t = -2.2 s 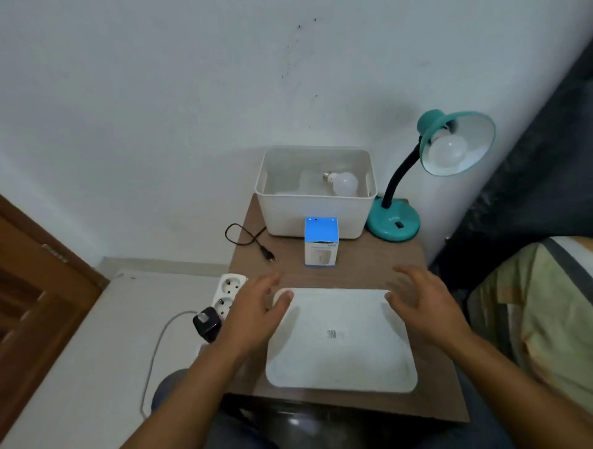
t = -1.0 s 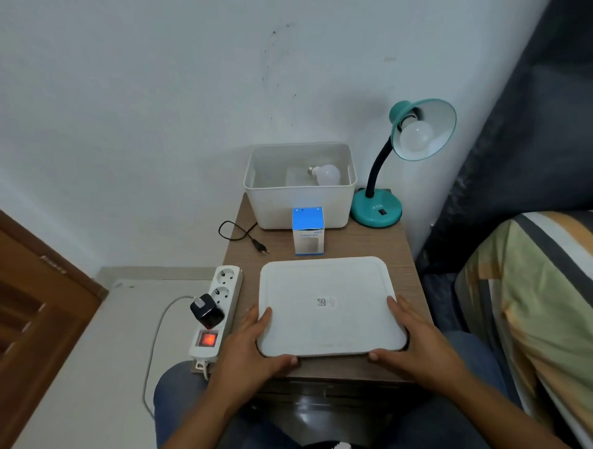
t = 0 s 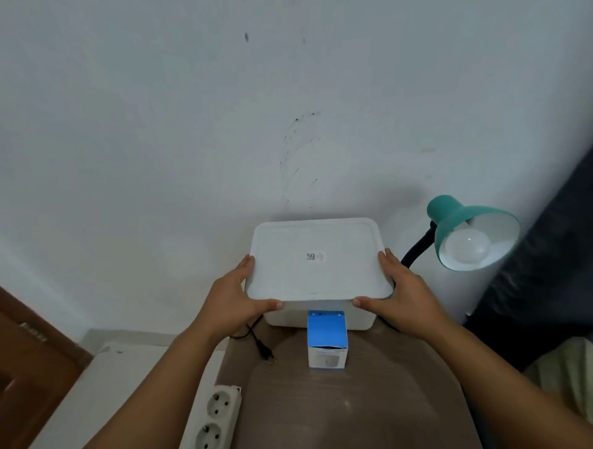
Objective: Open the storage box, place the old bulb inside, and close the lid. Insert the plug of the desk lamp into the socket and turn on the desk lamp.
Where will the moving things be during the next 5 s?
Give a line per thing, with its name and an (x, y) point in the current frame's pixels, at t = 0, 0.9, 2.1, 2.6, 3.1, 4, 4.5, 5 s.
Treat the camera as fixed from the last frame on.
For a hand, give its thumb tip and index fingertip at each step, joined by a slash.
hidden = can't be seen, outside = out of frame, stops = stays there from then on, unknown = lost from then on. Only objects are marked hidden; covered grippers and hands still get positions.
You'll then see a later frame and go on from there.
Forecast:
black lamp plug with cord: (264, 351) (264, 351) (264, 351) (263, 352) (266, 351) (219, 387) (218, 395) (220, 404)
left hand: (283, 304)/(249, 251) (284, 292)/(256, 248) (197, 402)/(196, 375) (193, 435)/(209, 407) (195, 430)/(205, 403) stops
right hand: (353, 300)/(382, 247) (353, 293)/(378, 250) (264, 351)/(262, 322) (252, 367)/(255, 345) (253, 363)/(256, 352) (214, 395)/(204, 383) (216, 403)/(203, 397) (216, 409)/(210, 404)

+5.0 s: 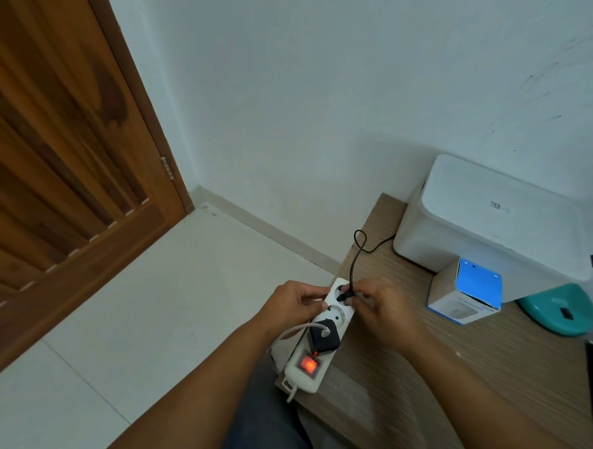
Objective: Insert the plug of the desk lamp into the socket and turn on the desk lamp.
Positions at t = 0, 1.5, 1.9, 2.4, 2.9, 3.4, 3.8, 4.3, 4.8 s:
left hand: (323, 304)/(334, 289) (462, 353)/(464, 332) (520, 388)/(521, 356) (551, 349)/(560, 310) (544, 350)/(541, 304) (544, 352)/(541, 304) (544, 352)/(540, 304) (548, 351)/(543, 304) (551, 349)/(543, 303)
right hand: (348, 298)/(341, 291) (492, 406)/(490, 373) (567, 421)/(574, 393) (571, 361)/(580, 336) (561, 346)/(580, 316) (558, 345)/(574, 317) stops

